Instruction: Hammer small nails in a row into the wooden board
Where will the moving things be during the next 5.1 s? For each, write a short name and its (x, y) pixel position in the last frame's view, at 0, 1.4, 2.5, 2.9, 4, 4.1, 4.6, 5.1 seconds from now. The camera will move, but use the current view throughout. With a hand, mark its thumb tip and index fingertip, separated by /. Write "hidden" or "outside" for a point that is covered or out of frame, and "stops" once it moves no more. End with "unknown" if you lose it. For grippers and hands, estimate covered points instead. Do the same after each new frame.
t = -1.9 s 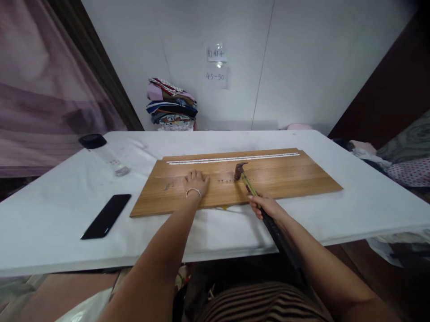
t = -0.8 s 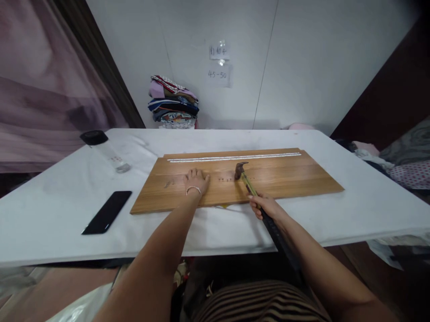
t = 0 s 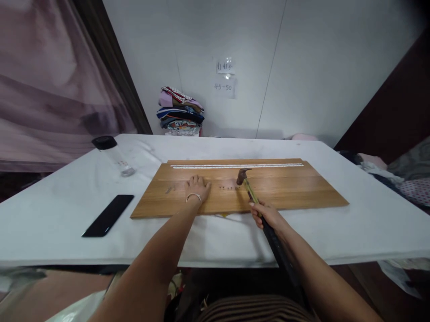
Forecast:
claw hammer with black grip: (262, 217) (263, 221) (260, 215) (225, 213) (219, 216) (220, 217) stops
left hand: (209, 183)/(204, 181) (209, 182)/(203, 179) (203, 178)/(205, 179) (234, 179)/(235, 185) (236, 183)/(234, 190) stops
right hand: (248, 204)/(250, 204) (248, 207)/(251, 207) (246, 199)/(252, 202) (220, 196)/(222, 196) (280, 179)/(282, 178) stops

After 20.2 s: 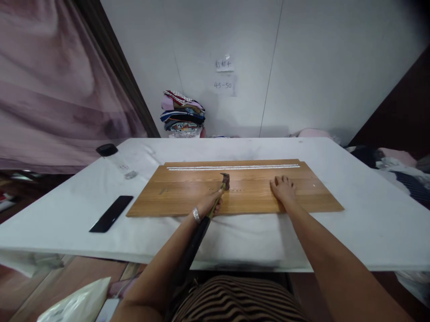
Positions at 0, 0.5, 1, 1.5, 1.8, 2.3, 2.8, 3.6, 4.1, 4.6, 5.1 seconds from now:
claw hammer with black grip: (208, 217) (207, 218) (206, 217) (207, 217) (208, 217) (209, 206) (236, 212) (245, 223) (240, 222) stops
left hand: (226, 186)/(221, 196) (226, 187)/(221, 195) (225, 186)/(219, 197) (226, 187)/(221, 195) (226, 185)/(222, 196) (221, 174)/(220, 181) (235, 183)/(236, 189) (206, 190)/(202, 183) stops
right hand: (273, 181)/(275, 179) (272, 181)/(275, 179) (272, 181)/(274, 180) (272, 181)/(274, 180) (272, 181)/(275, 179) (271, 179)/(269, 177) (227, 202)/(229, 206) (230, 206)/(238, 207) (226, 206)/(236, 210) (225, 208)/(236, 210) (226, 208)/(235, 206)

